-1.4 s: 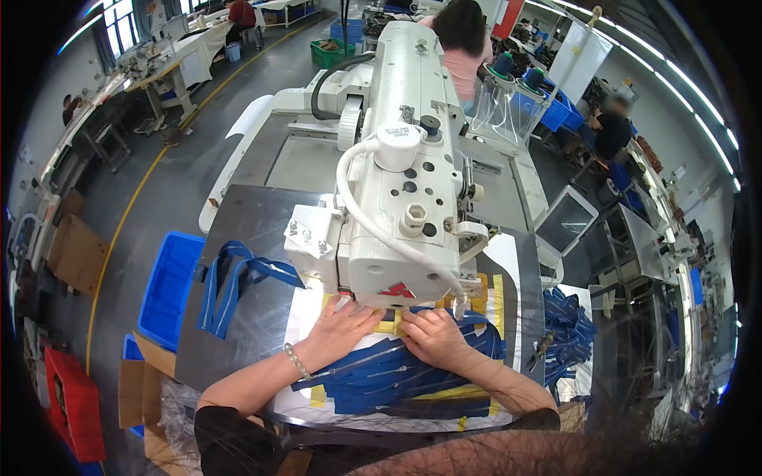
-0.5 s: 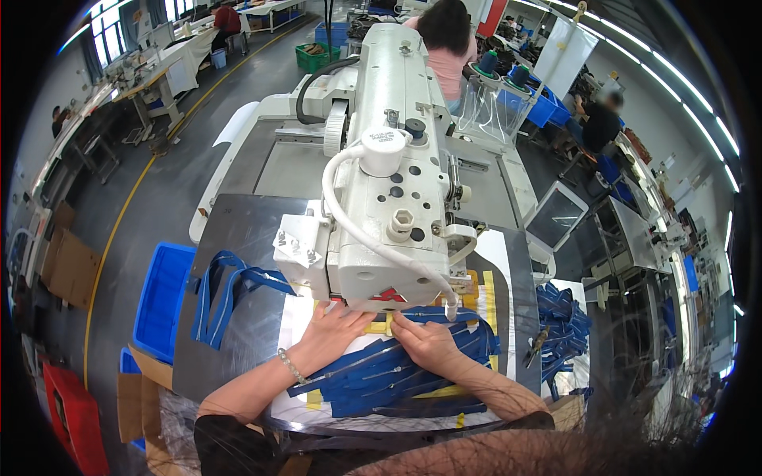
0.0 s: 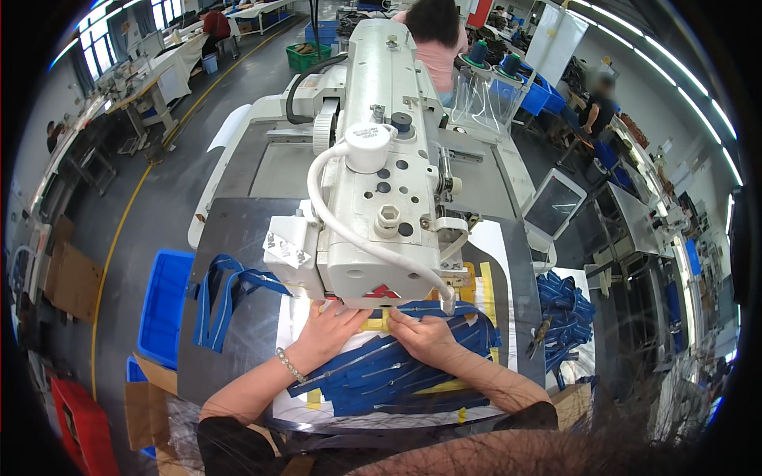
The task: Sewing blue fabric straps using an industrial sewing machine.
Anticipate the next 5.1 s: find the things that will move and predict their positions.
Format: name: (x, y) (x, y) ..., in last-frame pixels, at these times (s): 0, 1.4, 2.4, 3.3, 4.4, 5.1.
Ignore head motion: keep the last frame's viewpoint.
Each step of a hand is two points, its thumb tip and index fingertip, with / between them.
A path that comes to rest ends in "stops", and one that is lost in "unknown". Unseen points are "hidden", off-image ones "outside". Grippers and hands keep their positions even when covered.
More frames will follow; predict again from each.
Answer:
blue zipper strap with dark end tab: (464, 309) (465, 295) (467, 319) (431, 333) (335, 378) (243, 278)
looped bunch of blue zipper straps: (226, 286) (226, 286) (229, 294) (239, 301) (236, 323) (211, 282)
left hand: (356, 330)/(369, 308) (362, 316)/(359, 295) (363, 339)/(355, 316) (367, 342)/(365, 327) (333, 367)/(347, 354) (247, 284)/(245, 269)
right hand: (399, 333)/(395, 325) (398, 318)/(395, 307) (410, 325)/(412, 311) (412, 352)/(400, 340) (391, 431)/(356, 417) (395, 357)/(399, 345)

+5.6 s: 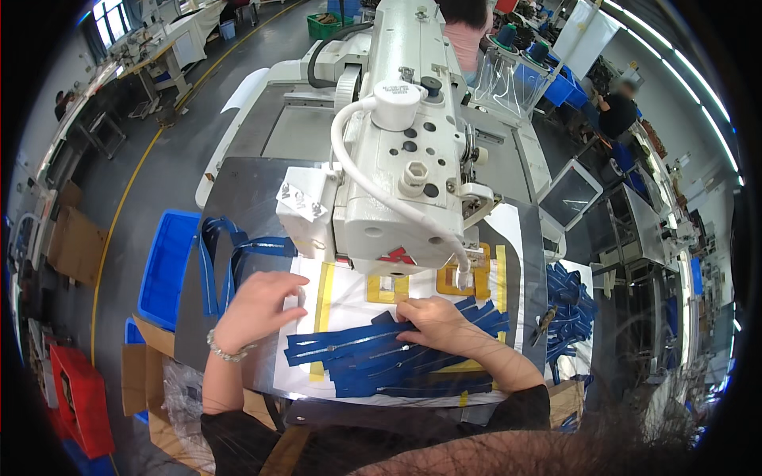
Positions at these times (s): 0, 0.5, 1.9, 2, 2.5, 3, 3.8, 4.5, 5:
stack of dark fabric patches: hidden hidden hidden hidden (213, 412) (155, 371) (379, 338) stops
left hand: (304, 313)/(306, 284) (201, 415)/(205, 417) (211, 383)/(209, 386) (209, 379)/(206, 382) (191, 389)/(190, 393) (150, 370)/(157, 377) (367, 336)/(356, 325) (365, 299)/(373, 295) (372, 325)/(376, 316)
right hand: (402, 337)/(406, 319) (409, 344)/(406, 319) (417, 337)/(413, 313) (418, 336)/(414, 313) (428, 339)/(424, 317) (440, 341)/(436, 316) (403, 337)/(404, 321) (392, 310)/(392, 315) (388, 314)/(392, 318)

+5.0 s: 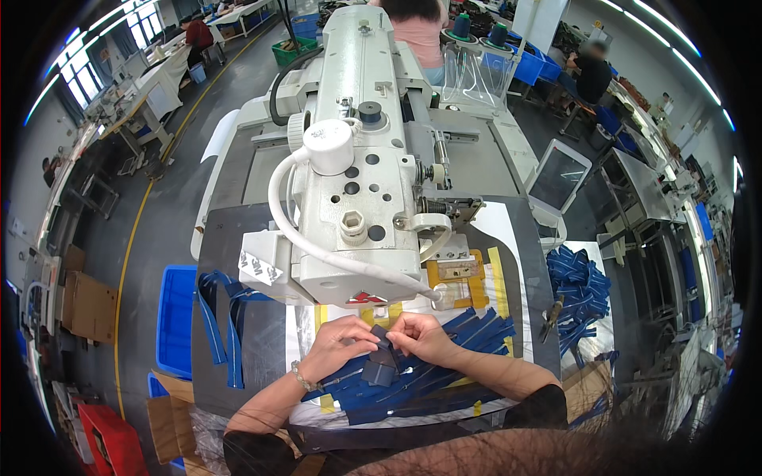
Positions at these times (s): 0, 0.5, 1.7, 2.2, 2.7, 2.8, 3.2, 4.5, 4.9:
left hand: (375, 350)/(377, 342) (375, 337)/(364, 336) (378, 334)/(363, 336) (374, 335)/(364, 335) (374, 331)/(362, 335) (374, 331)/(362, 335) (374, 331)/(362, 337) (377, 333)/(367, 340) (377, 336)/(365, 344)

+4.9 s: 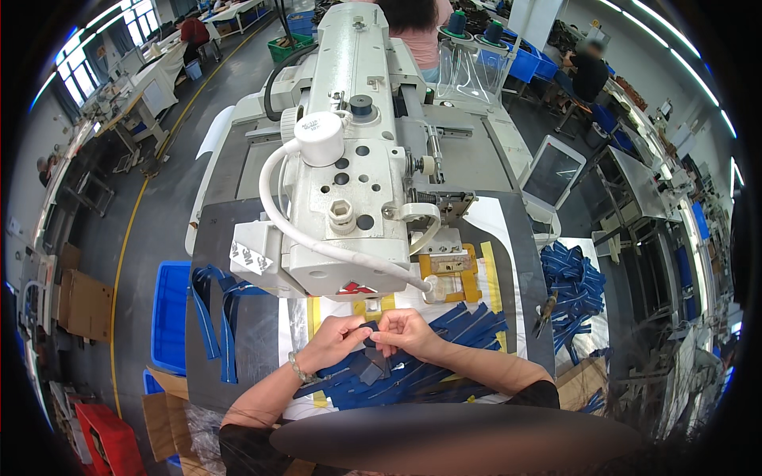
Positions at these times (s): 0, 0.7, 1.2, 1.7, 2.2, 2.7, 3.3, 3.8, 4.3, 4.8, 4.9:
small dark fabric patch: (370, 330) (369, 326) (375, 304) stops
blue zipper strap: hidden hidden hidden hidden hidden hidden hidden (435, 327) (433, 337) (435, 340) (416, 318)
left hand: (370, 330)/(357, 338) (366, 329)/(350, 336) (359, 329)/(351, 322) (369, 336)/(369, 309) (363, 333)/(370, 308) (359, 338)/(367, 309) (357, 337)/(366, 314) (355, 333)/(367, 307) stops
right hand: (373, 335)/(382, 338) (371, 331)/(380, 334) (377, 298)/(384, 309) (373, 297)/(382, 296) (385, 306)/(391, 302) (409, 327)/(386, 312) (404, 326)/(387, 314) (413, 359)/(414, 352) (404, 389)/(405, 375) (416, 352)/(415, 347) (419, 321)/(416, 317)

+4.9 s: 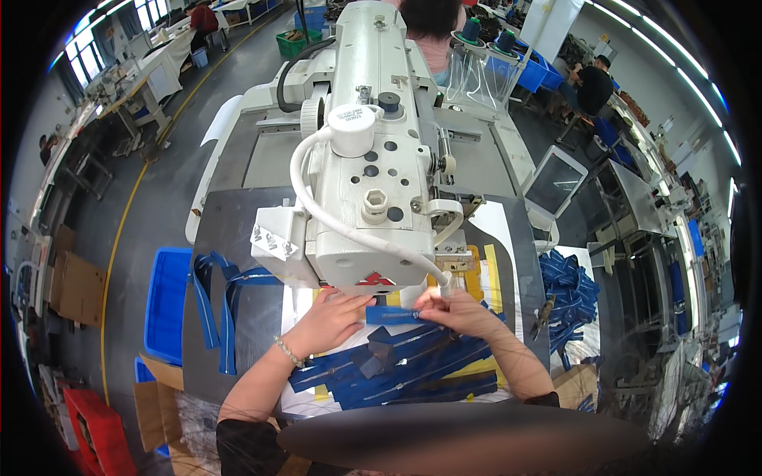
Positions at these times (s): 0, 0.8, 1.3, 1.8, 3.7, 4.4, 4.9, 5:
blue zipper strap: (419, 315) (432, 295) (436, 296) (462, 292) hidden hidden hidden hidden
right hand: (422, 318)/(419, 314) (409, 276)/(407, 257) (394, 245)/(395, 229) (413, 320)/(399, 303) (428, 320)/(423, 300) (440, 325)/(431, 313) (450, 317)/(424, 312) (441, 326)/(431, 316)

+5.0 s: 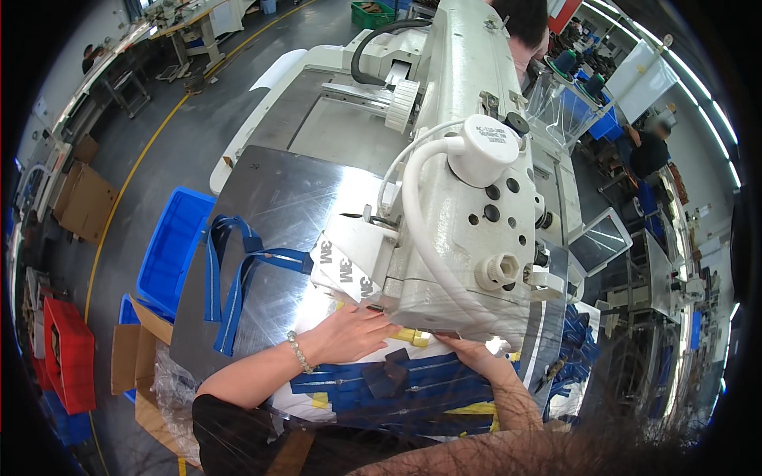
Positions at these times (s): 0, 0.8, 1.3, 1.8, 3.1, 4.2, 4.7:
right hand: (449, 351)/(443, 338) (446, 344)/(436, 334) (451, 345)/(433, 336) (448, 345)/(432, 336) (447, 340)/(437, 332) (446, 335)/(436, 330) (451, 339)/(437, 333)

